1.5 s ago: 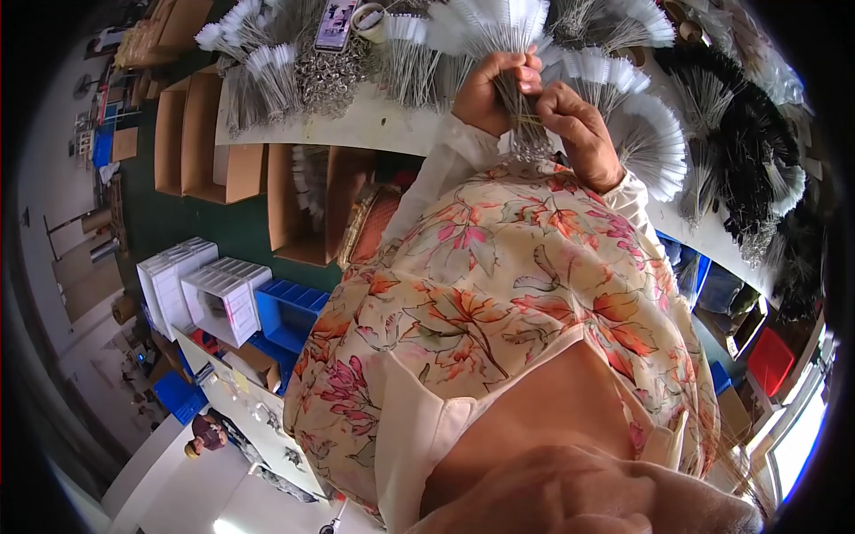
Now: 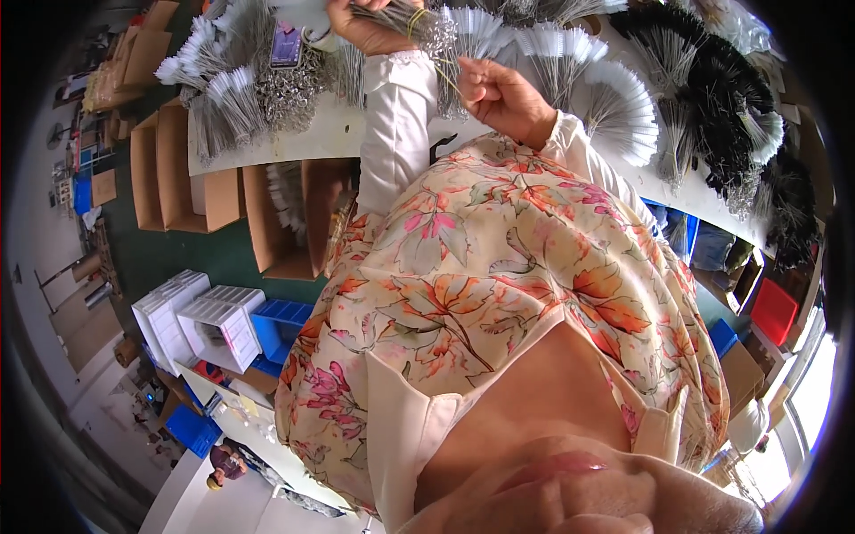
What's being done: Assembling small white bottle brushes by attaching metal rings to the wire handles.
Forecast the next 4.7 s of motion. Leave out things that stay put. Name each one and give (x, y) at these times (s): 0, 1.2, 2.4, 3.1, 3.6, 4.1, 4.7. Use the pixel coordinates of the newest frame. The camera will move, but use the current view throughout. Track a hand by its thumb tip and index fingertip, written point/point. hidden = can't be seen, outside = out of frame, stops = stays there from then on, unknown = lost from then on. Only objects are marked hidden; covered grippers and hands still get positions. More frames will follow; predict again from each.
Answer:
large bundle of white brushes: (394, 16) outside (532, 52) (477, 42) (499, 49) (532, 52) (536, 57)
large bundle of white brushes: (558, 60) (558, 60) (558, 60) (570, 84) (628, 81) (665, 120) (627, 77)
yellow rubber band: (441, 69) (455, 67) (554, 128) (538, 134) (524, 139) stops
left hand: outside outside (534, 62)/(529, 61) (489, 58)/(463, 45) (500, 70)/(467, 51) (526, 84)/(493, 45) (542, 93)/(488, 53)
right hand: (466, 56)/(467, 67) (472, 113)/(466, 125) (544, 131)/(537, 131) (514, 104)/(536, 109) (573, 92)/(573, 85) (623, 120)/(631, 125) (594, 97)/(601, 93)

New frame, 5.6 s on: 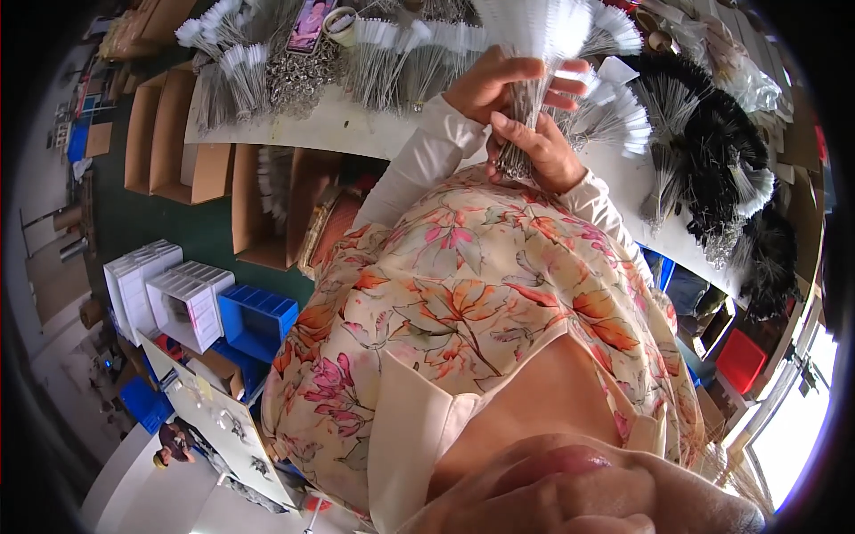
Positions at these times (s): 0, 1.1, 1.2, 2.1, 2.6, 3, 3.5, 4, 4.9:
large bundle of white brushes: (529, 73) (464, 59) (465, 56) (408, 31) (396, 11) (363, 1) (493, 52) (463, 40) (590, 99)
yellow rubber band: hidden (462, 94) (464, 94) (481, 93) (501, 84) (449, 58) (511, 91) (536, 118) (568, 128)
left hand: (541, 65)/(570, 54) (415, 18)/(480, 17) (419, 15)/(481, 15) outside outside outside outside/(522, 25) (459, 4)/(479, 17) (578, 121)/(559, 63)
right hand: (501, 114)/(494, 131) (506, 118)/(487, 94) (507, 114)/(491, 92) (480, 183)/(467, 163) (558, 99)/(541, 97) (513, 152)/(498, 150) (534, 97)/(538, 80) (505, 171)/(505, 161) (571, 127)/(562, 131)

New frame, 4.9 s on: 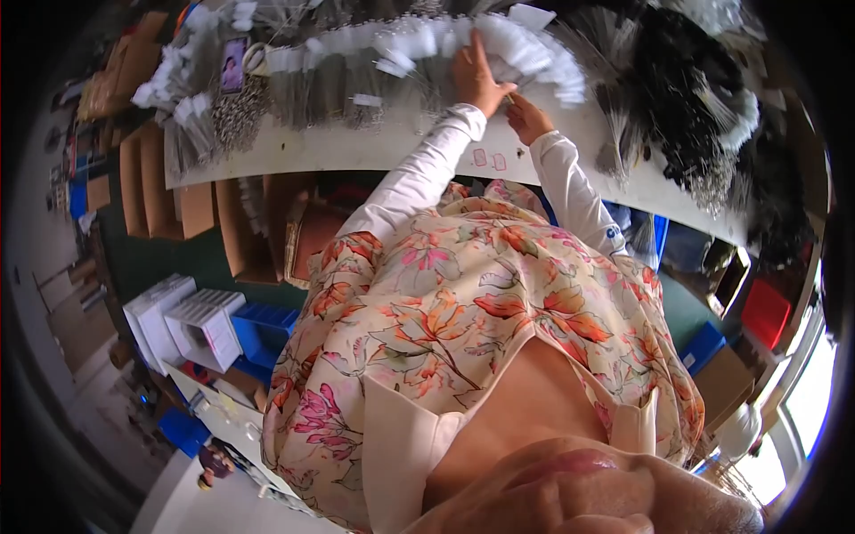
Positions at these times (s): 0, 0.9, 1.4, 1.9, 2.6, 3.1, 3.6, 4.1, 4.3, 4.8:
large bundle of white brushes: (514, 60) (436, 58) stops
left hand: (512, 86)/(471, 32) (401, 172)/(409, 179) (376, 197)/(380, 206) (386, 205)/(389, 203) (381, 165)/(387, 163) (378, 160)/(385, 156) (365, 144)/(370, 136) (334, 185)/(340, 171) (311, 200)/(319, 184) (169, 107)/(175, 96)
right hand: (515, 94)/(510, 101) (449, 150)/(448, 144) (463, 114)/(469, 110) (399, 155)/(398, 155) (433, 186)/(444, 169) (435, 185)/(443, 172) (399, 148)/(401, 150) (395, 138)/(400, 147) (368, 152)/(375, 161) (373, 195)/(378, 182)

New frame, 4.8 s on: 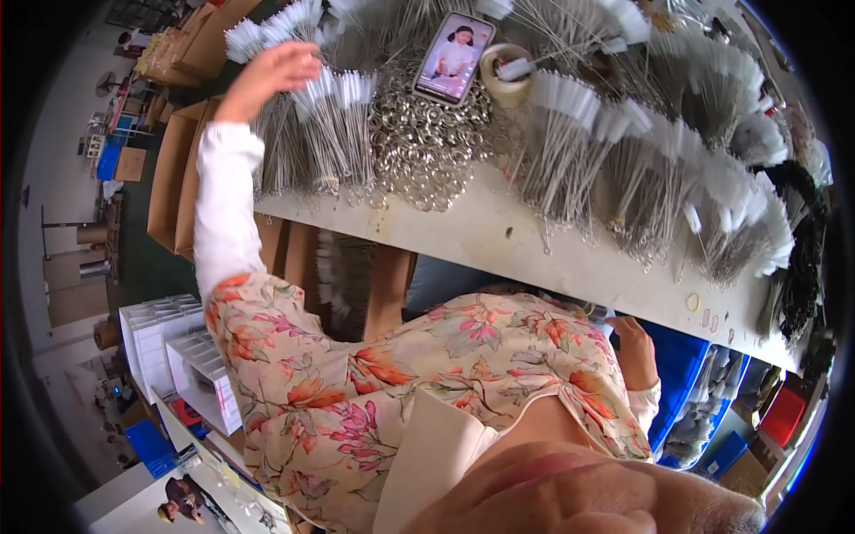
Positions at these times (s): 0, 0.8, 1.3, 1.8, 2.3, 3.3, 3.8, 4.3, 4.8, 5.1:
small set of white brushes: hidden hidden hidden hidden hidden hidden (412, 175) (593, 184) (528, 283) (665, 307)
left hand: (313, 56)/(323, 50) (357, 21)/(353, 28) (359, 8)/(352, 12) (420, 7)/(410, 12) outside (391, 64)/(423, 73) (494, 166)/(498, 159) (529, 205)/(504, 133) (526, 281)/(525, 267) (410, 263)/(411, 256)
right hand: (600, 338)/(608, 322) (583, 70)/(579, 65) (563, 37)/(554, 32) (693, 52)/(685, 38) (699, 20)/(698, 16) unknown

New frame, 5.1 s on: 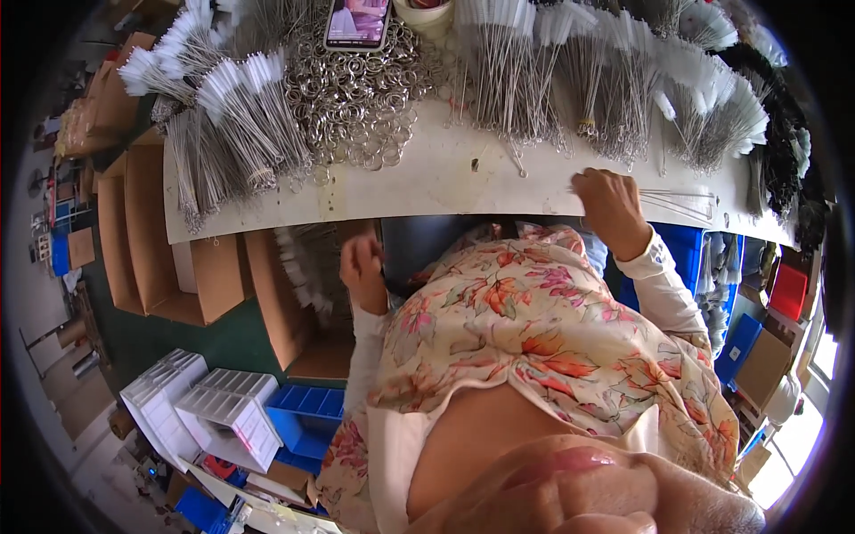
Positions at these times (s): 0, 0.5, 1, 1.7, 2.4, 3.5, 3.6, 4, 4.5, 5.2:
small set of white brushes: (661, 200) (653, 196) (646, 205) (592, 198) (457, 125) (401, 110) (399, 113) (409, 140) (473, 153) (502, 171)
metal ring: hidden hidden hidden hidden (421, 92) (390, 108) (388, 110) (381, 117) (404, 146) (423, 167)
left hand: (376, 238)/(374, 230) (345, 216)/(347, 213) (338, 196)/(343, 196) (379, 181)/(377, 169) (398, 84)/(415, 87) (378, 113)/(376, 77) (371, 115)/(371, 79) (365, 123)/(369, 89) (386, 137)/(400, 124) (196, 169)/(192, 170)
right hand: (577, 194)/(577, 194) (591, 183)/(591, 178) (592, 196)/(589, 188) (509, 178)/(507, 178) (467, 118)/(459, 110) (401, 99)/(395, 109) (405, 92)/(401, 100) (397, 119)/(382, 116) (423, 145)/(402, 136) (484, 130)/(480, 122)

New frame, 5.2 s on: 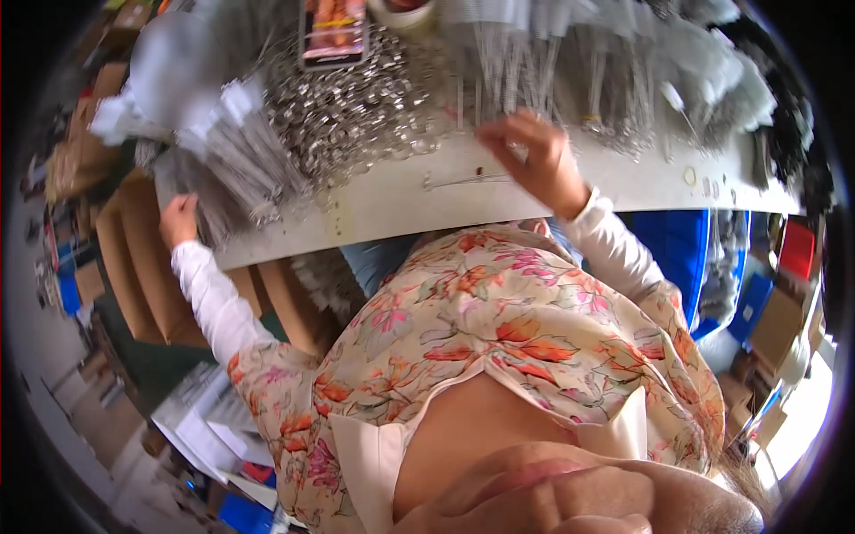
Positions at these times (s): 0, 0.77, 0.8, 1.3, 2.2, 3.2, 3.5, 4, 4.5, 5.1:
thin white bottle brush: hidden (196, 93) (224, 86) (238, 136) (280, 80) hidden hidden hidden hidden hidden
small set of white brushes: hidden (706, 24) (732, 53) (672, 127) (623, 30) (558, 179) (547, 202) (681, 221) (507, 197) (408, 183)
left hand: (192, 196)/(188, 197) (210, 142)/(207, 142) (240, 132)/(234, 139) (240, 145)/(239, 148) (305, 135)/(335, 120) (502, 176)/(497, 132) (511, 253)/(504, 140) (421, 184)/(406, 177) (396, 193)/(399, 182) (396, 194)/(384, 165)
right hand: (491, 140)/(487, 132) (654, 30)/(629, 21) (694, 52)/(670, 41) (683, 133)/(686, 121) (639, 43)/(639, 43) (581, 94)/(554, 98) (500, 197)/(491, 191) (623, 197)/(619, 188) (441, 210)/(434, 204) (421, 188)/(410, 190)

